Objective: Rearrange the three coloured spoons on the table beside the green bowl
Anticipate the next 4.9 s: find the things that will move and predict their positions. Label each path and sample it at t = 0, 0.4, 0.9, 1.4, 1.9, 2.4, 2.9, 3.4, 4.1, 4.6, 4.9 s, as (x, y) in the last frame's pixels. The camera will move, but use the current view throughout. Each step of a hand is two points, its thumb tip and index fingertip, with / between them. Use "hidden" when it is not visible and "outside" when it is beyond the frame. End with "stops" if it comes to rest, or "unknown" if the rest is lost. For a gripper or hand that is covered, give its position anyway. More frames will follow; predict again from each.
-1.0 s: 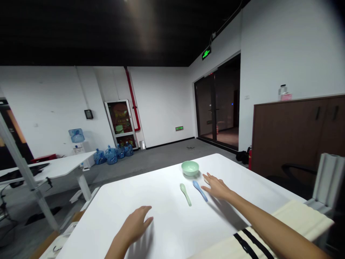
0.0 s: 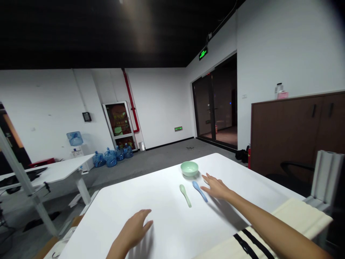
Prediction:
beige spoon: hidden hidden (211, 184) (211, 183) (198, 164) (191, 170) stops

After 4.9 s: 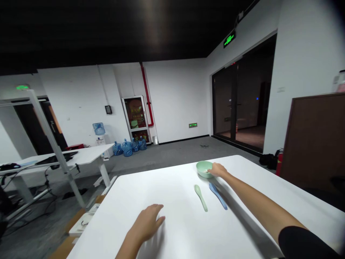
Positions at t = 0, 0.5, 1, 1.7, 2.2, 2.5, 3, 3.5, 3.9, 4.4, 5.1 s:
beige spoon: (209, 172) (207, 166) (195, 187) (195, 196) stops
green spoon: (201, 197) (201, 197) (201, 197) (201, 197) (201, 197) (202, 198) (212, 184) (233, 187) (236, 189) (237, 190) hidden
right hand: (209, 171)/(212, 168) (207, 168)/(211, 169) (199, 194)/(201, 196) (199, 205)/(198, 201) unknown

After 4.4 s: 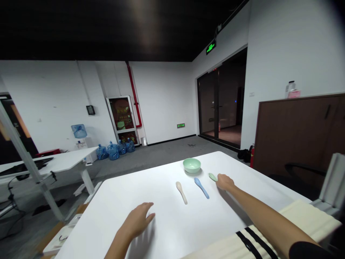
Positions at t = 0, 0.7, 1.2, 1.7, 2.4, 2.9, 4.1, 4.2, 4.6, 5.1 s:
beige spoon: (182, 192) (182, 192) (182, 192) (182, 192) (182, 192) (182, 192) hidden hidden (192, 164) (193, 169)
right hand: (219, 183)/(219, 181) (203, 175)/(205, 169) (204, 183)/(205, 176) stops

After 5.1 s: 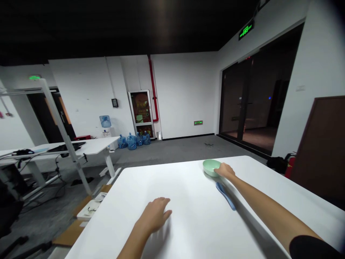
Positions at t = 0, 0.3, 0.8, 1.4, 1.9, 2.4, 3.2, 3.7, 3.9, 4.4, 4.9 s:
beige spoon: (215, 170) (218, 171) (218, 171) (218, 171) (217, 170) (219, 174) (225, 187) (222, 198) (223, 199) stops
blue spoon: (225, 196) (225, 196) (225, 196) (225, 196) (225, 196) (225, 196) (225, 196) (225, 196) (225, 196) (229, 195) (216, 196)
right hand: (215, 169)/(220, 169) (221, 165)/(224, 168) (227, 190)/(228, 178) (227, 187)/(227, 180) (219, 168)/(221, 168) unknown

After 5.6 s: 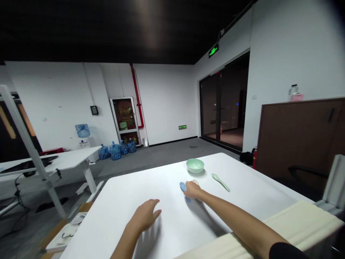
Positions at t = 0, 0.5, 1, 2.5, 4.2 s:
right hand: (188, 193)/(188, 193) (186, 189)/(189, 189) (201, 174)/(203, 172) (201, 186)/(201, 174) (200, 187)/(203, 185)

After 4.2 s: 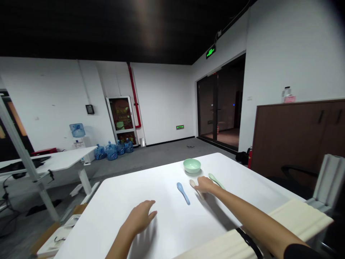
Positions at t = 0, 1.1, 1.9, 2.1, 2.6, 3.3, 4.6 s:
beige spoon: (196, 188) (199, 170) (193, 168) (194, 168) (194, 168) (195, 169) (193, 167)
right hand: (196, 187)/(199, 185) (201, 174)/(203, 174) (192, 168)/(197, 166) (194, 169)/(197, 167) (194, 165)/(198, 169) (200, 184)/(201, 175) (194, 166)/(197, 166)

